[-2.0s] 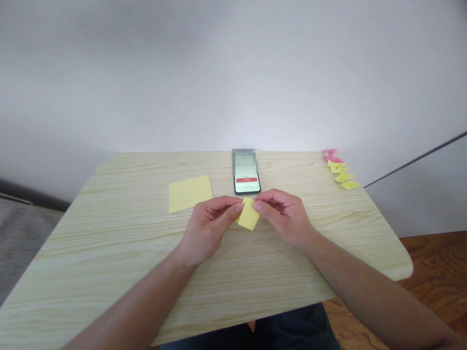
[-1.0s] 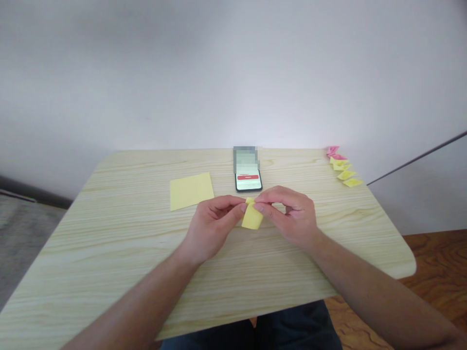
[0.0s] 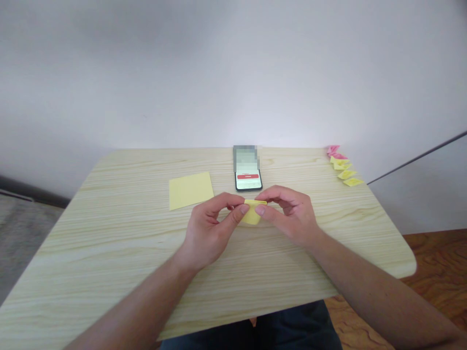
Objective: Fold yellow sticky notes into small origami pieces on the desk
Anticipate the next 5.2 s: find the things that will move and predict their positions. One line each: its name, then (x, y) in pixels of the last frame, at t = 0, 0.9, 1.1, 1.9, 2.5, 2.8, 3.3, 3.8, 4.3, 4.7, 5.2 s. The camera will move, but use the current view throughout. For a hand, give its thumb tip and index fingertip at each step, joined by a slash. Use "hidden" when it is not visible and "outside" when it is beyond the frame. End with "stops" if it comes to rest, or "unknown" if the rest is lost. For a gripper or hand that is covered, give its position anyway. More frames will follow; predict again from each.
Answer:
folded yellow origami paper: (252, 212) (251, 204) (251, 205) (248, 215) (246, 210) (246, 209) (246, 207) (248, 215) (245, 213) (250, 203) (251, 200)
left hand: (247, 210)/(247, 207) (244, 208)/(246, 205) (244, 208)/(246, 205) (245, 209)/(245, 208) (242, 202)/(241, 204) (241, 200)/(240, 204) (240, 199)/(238, 202) (247, 204)/(244, 209) (247, 203)/(246, 204) stops
right hand: (257, 214)/(256, 201) (261, 208)/(262, 203) (261, 207)/(262, 205) (259, 211)/(260, 211) (252, 209)/(260, 221) (252, 209)/(265, 224) (250, 217)/(250, 228) (255, 207)/(256, 219) (252, 208)/(254, 218) (258, 200)/(257, 213) (252, 211)/(257, 218)

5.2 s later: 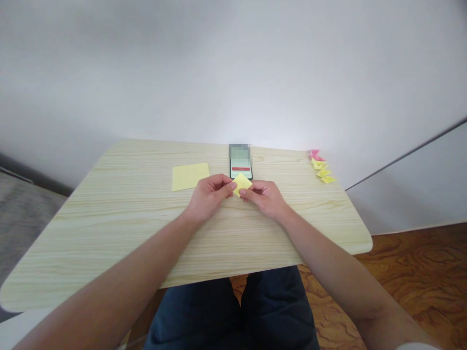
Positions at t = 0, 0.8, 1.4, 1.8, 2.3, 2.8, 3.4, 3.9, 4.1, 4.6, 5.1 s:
folded yellow origami paper: (242, 184) (239, 183) (235, 186) (240, 182) (244, 187) (248, 189) (242, 219) stops
left hand: (240, 186)/(238, 189) (235, 184)/(235, 180) (234, 187)/(235, 181) (235, 184)/(235, 178) (231, 192)/(238, 181) (237, 201)/(245, 199) (235, 237)/(241, 234) (235, 230)/(234, 230) (235, 228)/(231, 231) stops
right hand: (241, 192)/(245, 201) (247, 188)/(244, 184) (243, 191)/(241, 185) (247, 186)/(246, 185) (247, 191)/(250, 176) (248, 195)/(244, 175) (254, 233)/(245, 231) (248, 229)/(247, 229) (248, 228)/(247, 229) stops

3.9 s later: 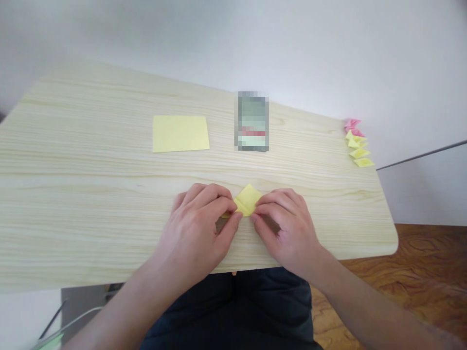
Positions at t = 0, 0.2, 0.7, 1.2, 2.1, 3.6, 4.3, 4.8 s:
left hand: (238, 216)/(236, 215) (238, 213)/(232, 215) (235, 213)/(230, 215) (237, 211)/(229, 213) (236, 208)/(225, 214) (229, 197)/(243, 198) (239, 210)/(243, 199) (238, 214)/(246, 199)
right hand: (256, 216)/(255, 216) (255, 215)/(255, 216) (254, 214)/(255, 215) (251, 213)/(255, 215) (253, 216)/(242, 207) (274, 222)/(255, 213) (264, 222)/(254, 221) (255, 210)/(256, 209)

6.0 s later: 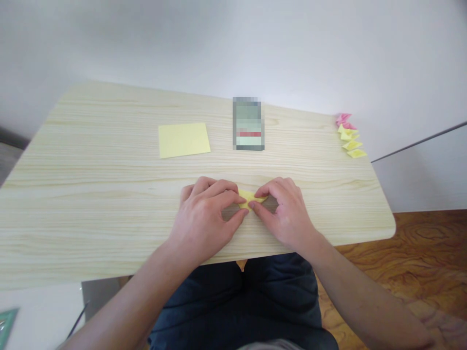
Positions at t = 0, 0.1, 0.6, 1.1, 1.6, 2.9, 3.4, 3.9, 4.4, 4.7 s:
folded yellow origami paper: (248, 199) (248, 199) (247, 200) (249, 200) (252, 200) (246, 195) (243, 193) (242, 194) (242, 192) (248, 182)
left hand: (243, 207)/(244, 204) (243, 207)/(244, 204) (243, 208)/(248, 199) (243, 209)/(249, 202) (244, 210)/(250, 202) (248, 203)/(244, 178) (239, 202)/(232, 185) (236, 202)/(229, 186) (233, 202)/(229, 180) (233, 192)/(230, 187)
right hand: (253, 203)/(258, 199) (254, 202)/(258, 200) (254, 201)/(257, 201) (261, 203)/(258, 203) (268, 208)/(264, 206) (262, 200)/(260, 191) (260, 201)/(259, 196) (260, 204)/(258, 204) (258, 204)/(255, 201) (261, 198)/(257, 195)

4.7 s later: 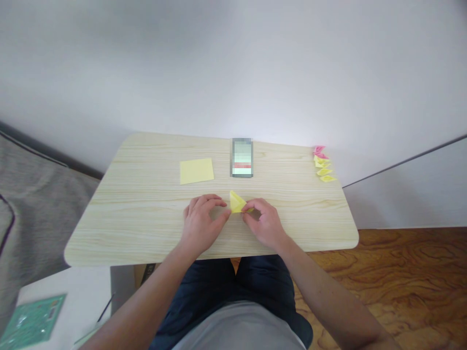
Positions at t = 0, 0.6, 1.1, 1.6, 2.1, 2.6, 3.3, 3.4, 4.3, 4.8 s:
folded yellow origami paper: (237, 203) (246, 177) (241, 175) (240, 180) (239, 181) (238, 182) (239, 183) (238, 183) (239, 188) (242, 214)
left hand: (227, 210)/(226, 206) (240, 178)/(239, 183) (237, 174)/(235, 177) (239, 174)/(237, 179) (237, 175)/(239, 182) (236, 175)/(236, 175) (236, 175)/(237, 176) (236, 176)/(236, 176) (238, 188)/(237, 181) (234, 223)/(238, 218)
right hand: (245, 214)/(242, 212) (245, 179)/(247, 186) (238, 178)/(241, 185) (241, 182)/(237, 185) (239, 186)/(237, 186) (238, 187)/(238, 187) (239, 187)/(239, 186) (240, 186)/(243, 181) (241, 196)/(240, 193) (244, 222)/(242, 218)

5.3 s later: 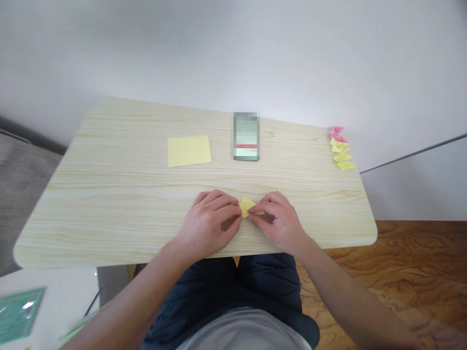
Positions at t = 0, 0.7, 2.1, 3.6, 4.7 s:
left hand: (238, 220)/(242, 219) (242, 218)/(245, 214) (243, 214)/(243, 216) (236, 213)/(252, 212) (228, 217)/(249, 216)
right hand: (251, 217)/(249, 213) (256, 215)/(253, 207) (259, 214)/(254, 209) (258, 212)/(258, 212) (262, 210)/(264, 199)

